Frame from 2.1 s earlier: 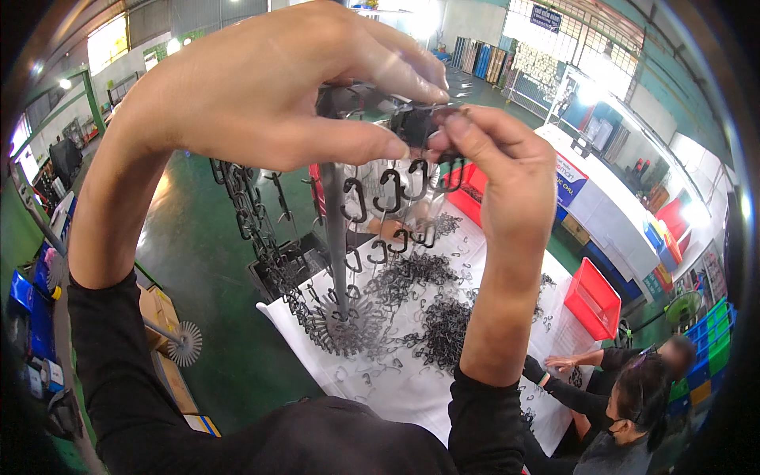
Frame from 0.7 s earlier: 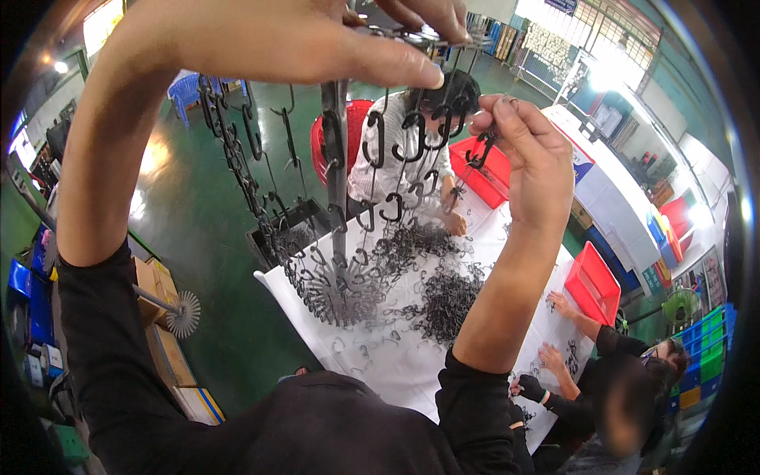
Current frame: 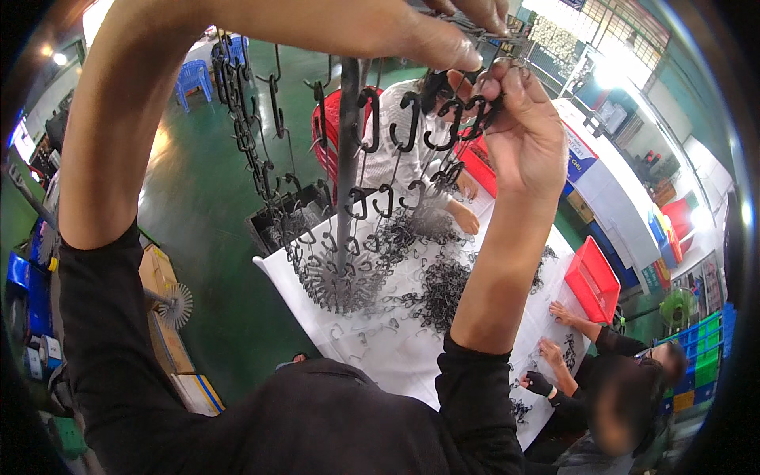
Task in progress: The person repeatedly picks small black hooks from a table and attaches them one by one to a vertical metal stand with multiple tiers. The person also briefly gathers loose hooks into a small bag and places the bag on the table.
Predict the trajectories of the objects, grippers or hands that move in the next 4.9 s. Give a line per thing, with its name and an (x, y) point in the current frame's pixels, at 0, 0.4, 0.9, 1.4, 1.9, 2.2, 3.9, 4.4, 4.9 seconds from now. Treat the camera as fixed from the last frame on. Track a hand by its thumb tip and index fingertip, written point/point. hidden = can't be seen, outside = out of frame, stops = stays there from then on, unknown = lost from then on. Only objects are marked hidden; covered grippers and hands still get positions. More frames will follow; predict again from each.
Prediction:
metal stand with slotted discs: (347, 172) (338, 171) (332, 160) (326, 148) (310, 144) (317, 143) (385, 186) hidden hidden
bunch of black hook chains: (454, 172) (447, 175) (474, 243) hidden hidden hidden hidden hidden hidden
bunch of black hook chains: hidden hidden hidden hidden (412, 146) (442, 156) (477, 185) (475, 242) hidden
left hand: (479, 76)/(497, 21) (461, 82)/(480, 22) unknown
right hand: (520, 76)/(492, 65) (536, 87)/(510, 70) (559, 167)/(548, 154) (552, 229)/(556, 212) (432, 37)/(421, 36) (475, 41)/(457, 39) (518, 64)/(497, 48) (573, 134)/(564, 124) (554, 204)/(555, 186)

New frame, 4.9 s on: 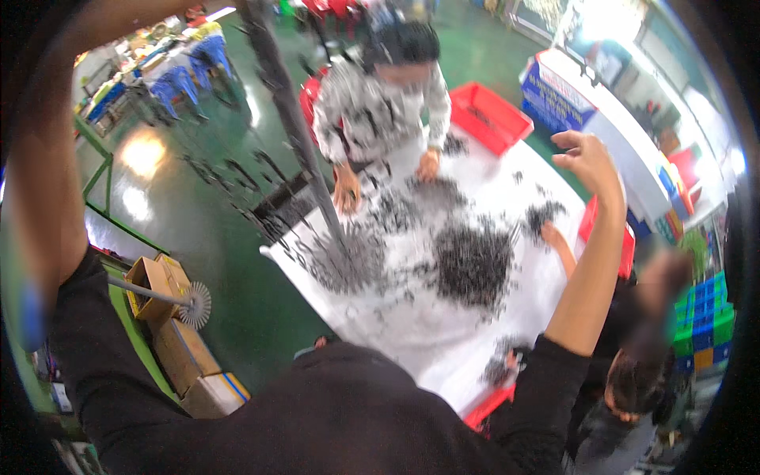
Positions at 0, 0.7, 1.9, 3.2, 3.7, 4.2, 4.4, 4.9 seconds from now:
metal stand with slotted discs: hidden (242, 134) (277, 143) (294, 154) (295, 135) (295, 121) (295, 116) (283, 130)
bunch of black hook chains: hidden (443, 120) (451, 146) (446, 136) (474, 183) (546, 200) hidden hidden
bunch of black hook chains: hidden hidden hidden hidden hidden hidden (391, 126) (436, 132)
right hand: (558, 154)/(557, 134) outside (479, 13)/(456, 9) outside (547, 40)/(531, 36) (572, 148)/(571, 140) (528, 91)/(525, 79) outside

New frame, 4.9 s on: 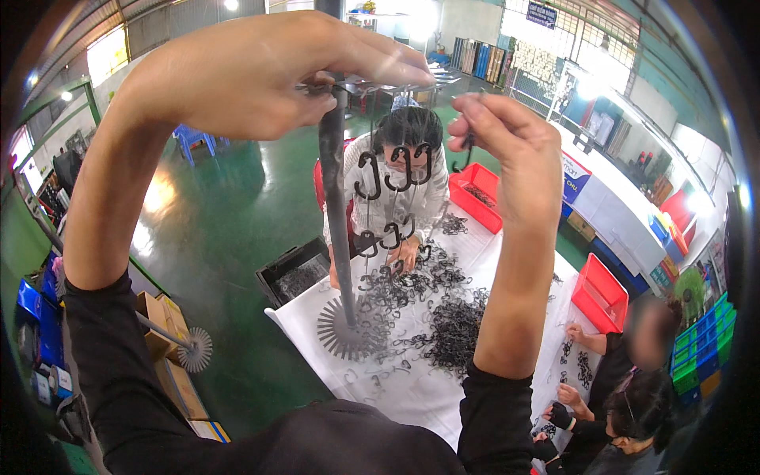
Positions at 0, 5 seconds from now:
metal stand with slotted discs: (337, 220) (179, 161)
left hand: (308, 96)/(424, 75) (85, 170)/(95, 166)
right hand: (460, 106)/(448, 107) (150, 108)/(160, 116)

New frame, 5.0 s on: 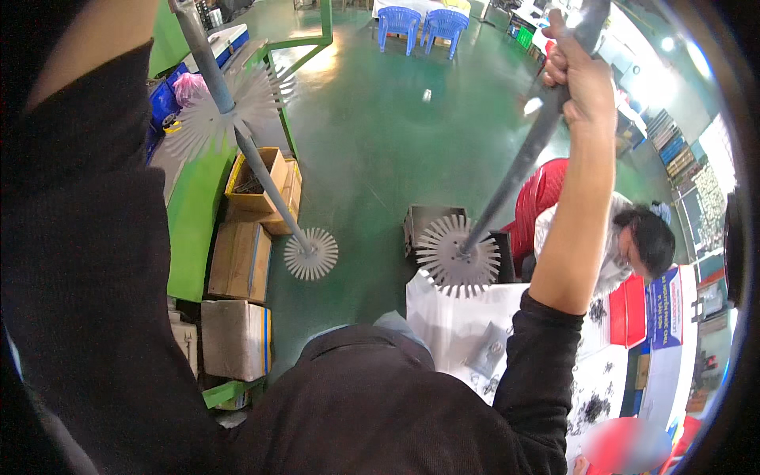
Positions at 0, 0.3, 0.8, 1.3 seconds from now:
metal stand with slotted discs: (544, 125) (451, 61) (422, 6) (405, 10)
left hand: outside/(448, 7) outside outside outside
right hand: (558, 17)/(545, 33) outside/(442, 4) (407, 11)/(408, 21) (392, 29)/(392, 30)

